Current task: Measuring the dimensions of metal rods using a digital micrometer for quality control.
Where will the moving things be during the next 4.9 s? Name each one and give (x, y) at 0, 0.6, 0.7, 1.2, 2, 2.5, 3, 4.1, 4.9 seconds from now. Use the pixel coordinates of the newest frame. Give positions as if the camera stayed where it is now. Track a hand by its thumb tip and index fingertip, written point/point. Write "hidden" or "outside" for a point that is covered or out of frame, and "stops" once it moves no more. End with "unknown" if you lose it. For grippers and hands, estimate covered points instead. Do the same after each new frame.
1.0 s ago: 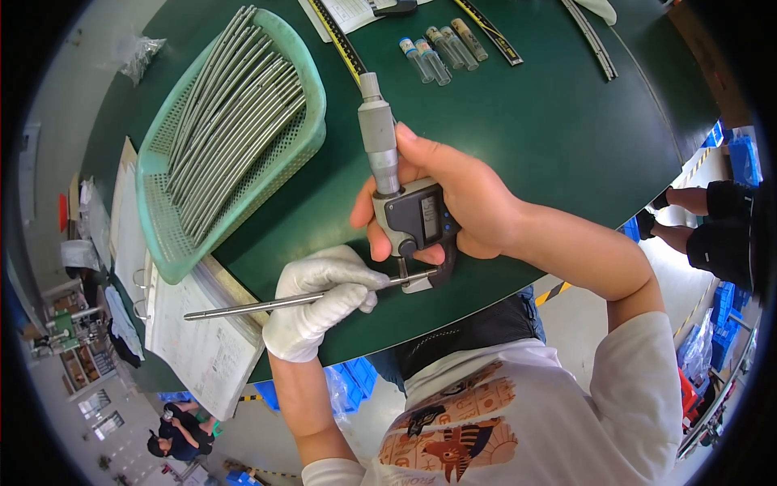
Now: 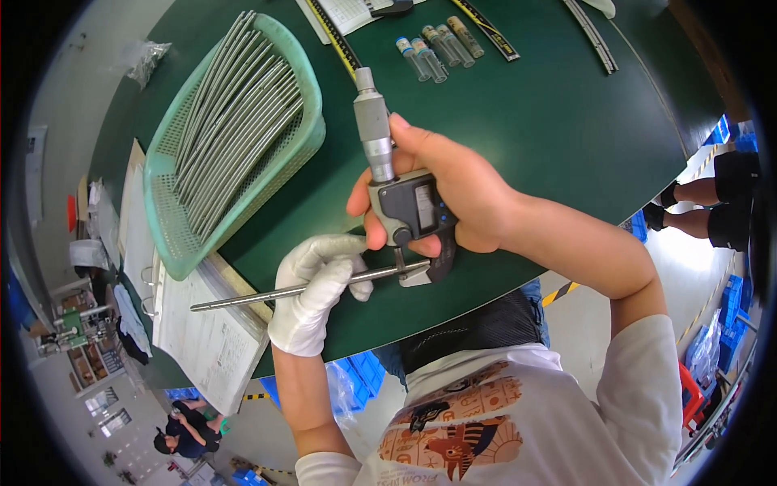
grey digital micrometer: (398, 194) (399, 196) (400, 196) (401, 198) (396, 203) (401, 198) (402, 198) (423, 155) (420, 161)
thin steel rod: (311, 287) (312, 294) (314, 296) (315, 296) (315, 295) (312, 295) (312, 294) (163, 235) (199, 203)
left hand: (347, 265)/(359, 248) (362, 284)/(361, 267) (368, 292)/(364, 279) (372, 298)/(366, 288) (368, 300)/(362, 290) (365, 298)/(359, 289) (361, 298)/(355, 288) (159, 185)/(198, 183) (199, 217)/(198, 218)
right hand: (394, 119)/(360, 211) (393, 132)/(365, 215) (392, 133)/(366, 215) (392, 134)/(366, 217) (383, 129)/(363, 225) (391, 124)/(365, 220) (390, 124)/(366, 218) (432, 82)/(384, 154) (424, 97)/(380, 162)

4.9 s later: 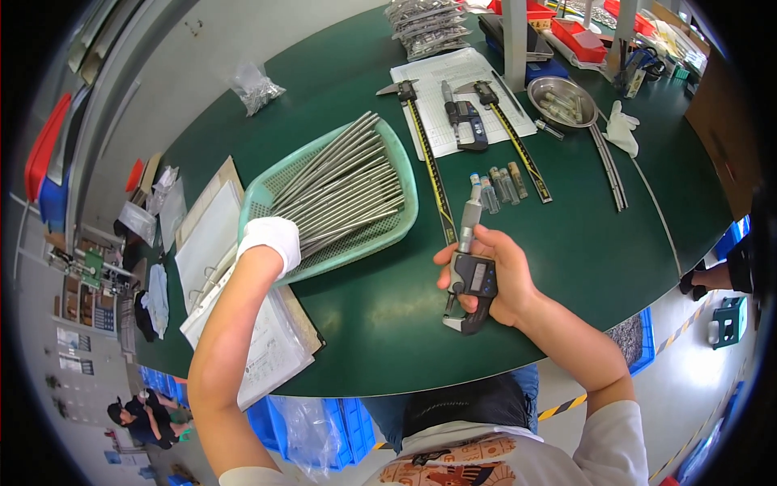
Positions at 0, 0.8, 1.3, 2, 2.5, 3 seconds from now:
grey digital micrometer: (469, 265) (442, 267) (445, 246) (446, 249) (455, 255) (485, 249)
thin steel rod: (289, 241) hidden hidden hidden hidden (335, 242)
thin steel rod: hidden hidden hidden hidden (361, 268) (351, 283)
left hand: (286, 251)/(282, 251) (305, 179)/(299, 178) (306, 179)/(302, 174) (237, 240)/(237, 243) (329, 246)/(362, 249) (359, 265)/(381, 284)
right hand: (481, 224)/(443, 259) (445, 231)/(422, 260) (448, 218)/(424, 241) (447, 222)/(424, 244) (458, 224)/(431, 247) (507, 204)/(459, 241)

